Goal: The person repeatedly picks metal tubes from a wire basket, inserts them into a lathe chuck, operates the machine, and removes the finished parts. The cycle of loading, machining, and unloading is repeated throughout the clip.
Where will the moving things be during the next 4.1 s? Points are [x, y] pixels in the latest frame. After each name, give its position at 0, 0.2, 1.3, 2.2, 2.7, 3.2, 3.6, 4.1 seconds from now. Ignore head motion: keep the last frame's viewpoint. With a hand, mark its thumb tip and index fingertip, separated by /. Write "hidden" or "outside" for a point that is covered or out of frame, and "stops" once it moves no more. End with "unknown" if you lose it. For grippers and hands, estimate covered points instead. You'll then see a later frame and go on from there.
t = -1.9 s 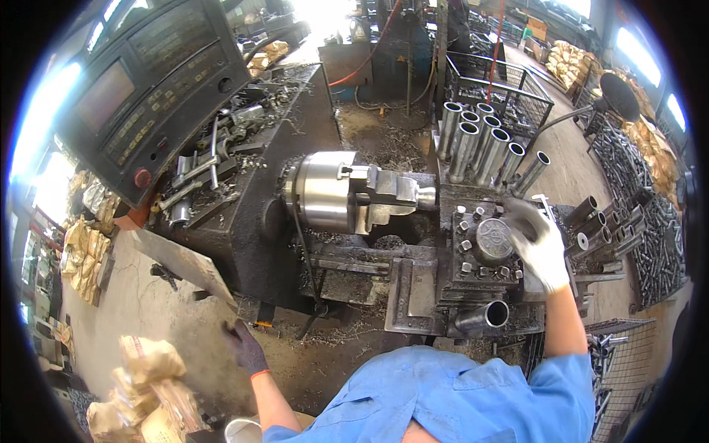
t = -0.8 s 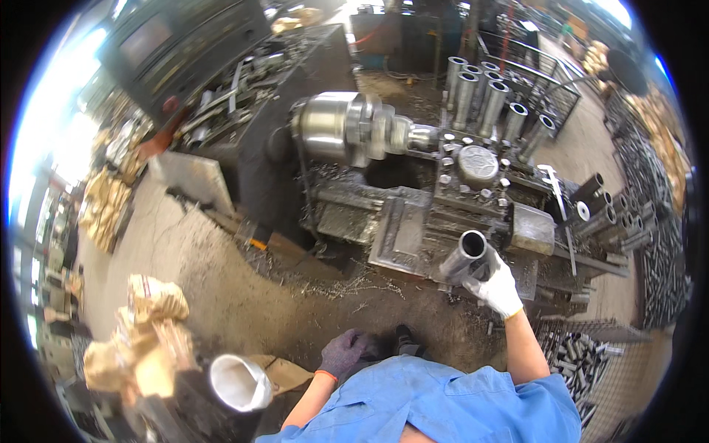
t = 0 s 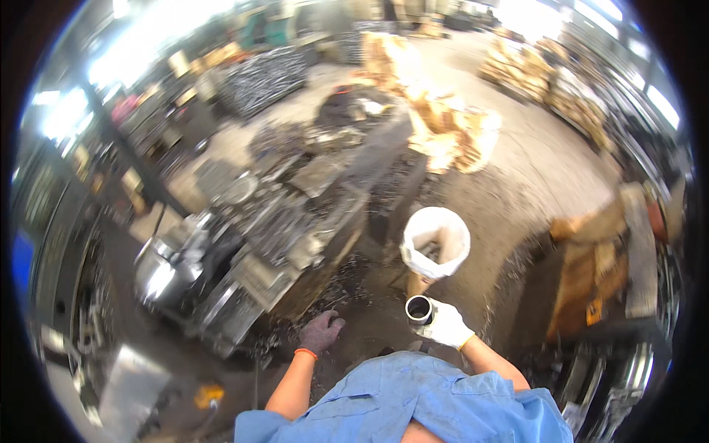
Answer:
steel tube: [420, 311] [350, 278] [284, 224] stops
steel tube: hidden [201, 222] [201, 222] [200, 222] [205, 217] [200, 268] [285, 281] [363, 219]
steel half sleeve: hidden hidden hidden hidden [219, 224] [230, 269] [275, 307] [267, 315]
steel half sleeve: hidden hidden hidden hidden [218, 219] [234, 259] [252, 270] [271, 282]
left hand: [342, 324]/[335, 318] [280, 355]/[273, 355] [157, 256]/[142, 255] [156, 241]/[145, 242] [171, 253]/[148, 249] [232, 267]/[217, 258] [253, 301]/[266, 292] [239, 304]/[258, 294]
right hand: [412, 330]/[417, 307] [354, 299]/[350, 276] [220, 219]/[227, 215] [216, 216]/[219, 207] [236, 213]/[229, 203] [245, 278]/[234, 239] [324, 304]/[332, 296] [376, 236]/[377, 220]

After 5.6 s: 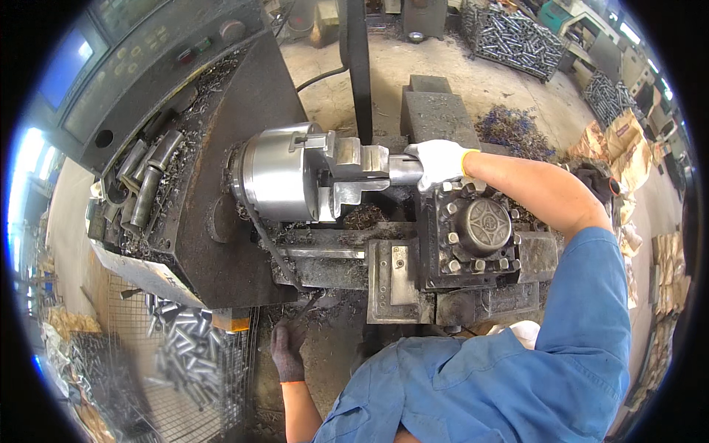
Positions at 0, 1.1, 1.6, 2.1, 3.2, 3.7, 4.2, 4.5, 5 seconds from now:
steel tube: hidden hidden hidden hidden hidden hidden [158, 315] [165, 334] outside
left hand: [277, 329]/[283, 320] [223, 210]/[182, 185] [280, 220]/[263, 193] outside outside [178, 436]/[176, 440] [180, 441]/[179, 442] [180, 435]/[179, 438] outside
right hand: [424, 189]/[411, 157] [494, 284]/[491, 271] [445, 317]/[437, 306] [310, 421]/[301, 419] [264, 441]/[266, 436] [171, 341]/[170, 337] [165, 317]/[167, 313] [175, 334]/[169, 323] outside

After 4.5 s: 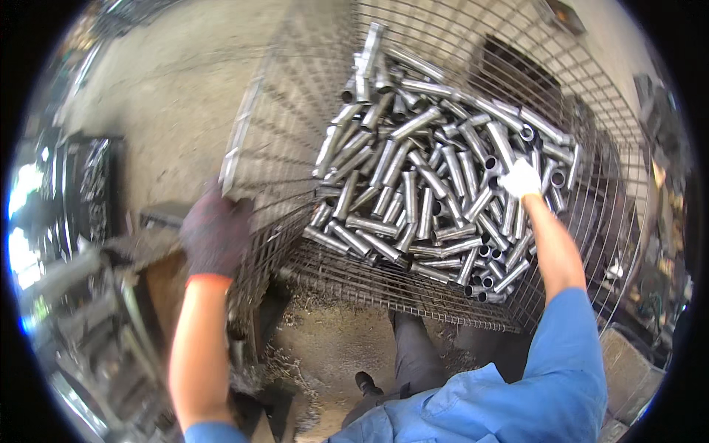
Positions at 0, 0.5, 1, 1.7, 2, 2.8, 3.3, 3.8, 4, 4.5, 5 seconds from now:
steel tube: [502, 150] [308, 431] outside outside stops
left hand: [248, 202]/[228, 183] [317, 423]/[339, 411] outside outside outside outside outside outside outside outside outside
right hand: [500, 180]/[517, 169] [337, 438]/[333, 410] outside outside [167, 436]/[162, 429] outside outside/[189, 437] outside/[190, 442] outside/[195, 440] outside outside

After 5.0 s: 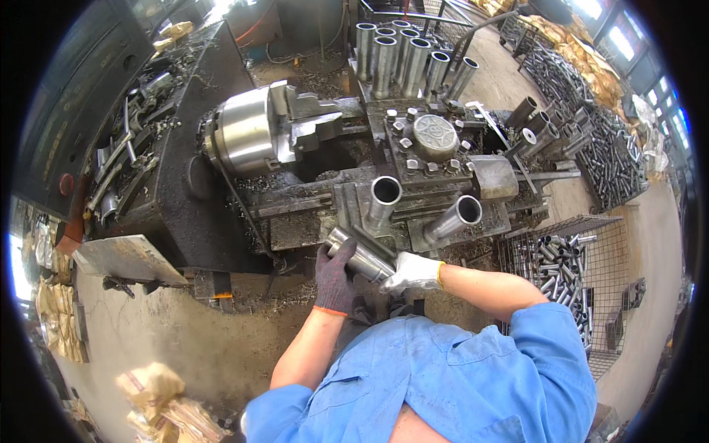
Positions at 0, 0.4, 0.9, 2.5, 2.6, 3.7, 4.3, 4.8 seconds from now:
steel tube: [361, 257] [467, 258] [381, 268] [348, 121] [348, 120] [350, 115] stops
steel tube: [453, 220] [453, 220] [453, 220] [453, 220] [453, 220] [453, 220] [453, 220] [409, 270]
steel half sleeve: [354, 266] [367, 285] [357, 288] hidden hidden hidden hidden hidden
left hand: [347, 241]/[343, 233] [366, 262]/[359, 244] [346, 257]/[340, 243] [250, 314]/[257, 307] [243, 315]/[250, 307] [145, 244]/[119, 241] [288, 264]/[276, 244] [361, 376]/[350, 370]
right hand: [384, 292]/[394, 288] [463, 286]/[444, 236] [431, 241]/[438, 221] [365, 137]/[362, 121] [361, 135]/[357, 119] [497, 169]/[496, 156] [482, 239]/[481, 223] [398, 278]/[395, 261]

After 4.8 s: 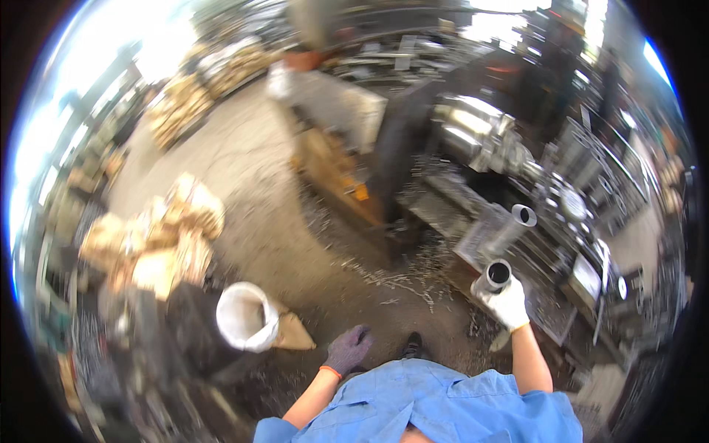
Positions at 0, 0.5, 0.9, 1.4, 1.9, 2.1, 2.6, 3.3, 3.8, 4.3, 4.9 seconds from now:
steel tube: hidden hidden outside outside outside outside outside outside outside [232, 426] hidden
steel tube: [493, 279] [256, 408] outside outside outside outside outside outside outside outside outside
left hand: [370, 338]/[365, 330] outside outside outside unknown
right hand: [476, 286]/[484, 276] [278, 409]/[266, 397] outside outside outside/[134, 442] outside outside outside outside [245, 408]/[245, 399] outside

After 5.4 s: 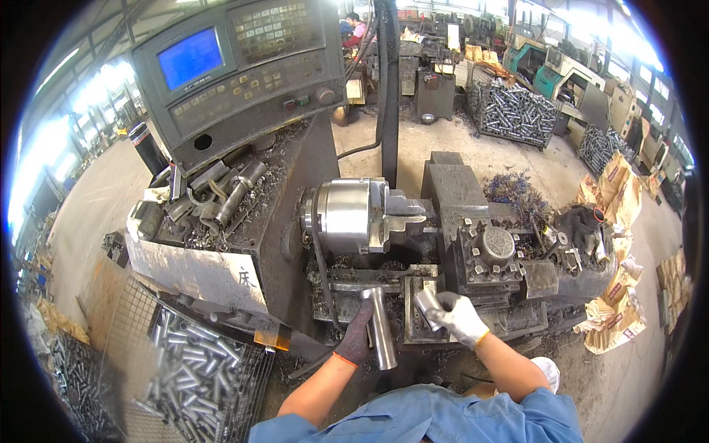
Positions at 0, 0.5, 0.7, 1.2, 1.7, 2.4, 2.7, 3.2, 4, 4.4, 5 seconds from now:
steel tube: [379, 328] [430, 197] [441, 214] [426, 220] [429, 218] [429, 218] [429, 218] hidden hidden hidden hidden
steel half sleeve: [373, 331] [435, 208] [442, 220] hidden hidden hidden hidden hidden hidden hidden hidden
steel half sleeve: [430, 309] [437, 195] [440, 210] hidden hidden hidden hidden hidden hidden hidden hidden
left hand: [371, 299]/[390, 303] [364, 298]/[364, 281] [335, 337]/[338, 331] [252, 357]/[268, 360] [265, 355]/[257, 351] [332, 186]/[314, 158] [366, 407]/[355, 403] outside unknown
right hand: [425, 312]/[429, 301] [457, 220]/[447, 186] [460, 221]/[452, 203] [439, 235]/[437, 223] [467, 232]/[461, 209] [464, 343]/[458, 332] [422, 368]/[412, 362] outside unknown

